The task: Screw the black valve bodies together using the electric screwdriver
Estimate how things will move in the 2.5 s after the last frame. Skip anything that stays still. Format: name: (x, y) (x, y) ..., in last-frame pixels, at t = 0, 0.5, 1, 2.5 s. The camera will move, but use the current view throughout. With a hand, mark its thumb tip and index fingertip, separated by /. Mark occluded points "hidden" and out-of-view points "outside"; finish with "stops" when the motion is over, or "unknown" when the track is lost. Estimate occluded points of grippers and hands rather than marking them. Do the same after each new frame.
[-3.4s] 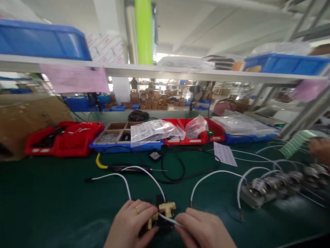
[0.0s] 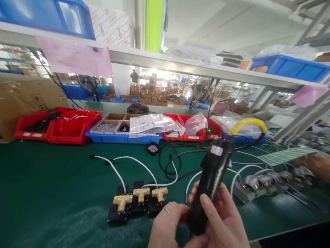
black electric screwdriver: (210, 185) (213, 207) (219, 211) (173, 167)
right hand: (203, 192)/(202, 182) (226, 198)/(201, 185) (245, 201)/(200, 194) (196, 148)/(166, 173)

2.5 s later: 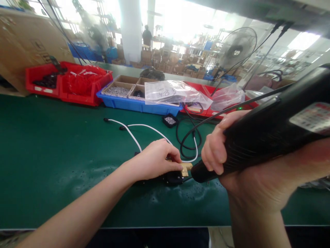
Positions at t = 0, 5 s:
black valve body with brass tee: (178, 173) (166, 171)
left hand: (184, 169)/(180, 169) (172, 164)/(172, 159)

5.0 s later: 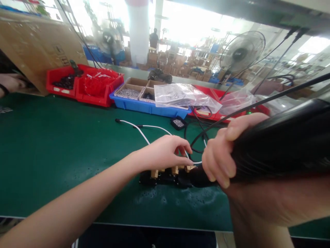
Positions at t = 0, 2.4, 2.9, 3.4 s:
black valve body with brass tee: (190, 174) (175, 180) stops
black valve body with brass tee: (173, 175) (166, 181) (164, 181) (167, 179)
left hand: (191, 166)/(191, 161) (180, 173)/(178, 171) (177, 170)/(175, 172) (173, 168)/(172, 163)

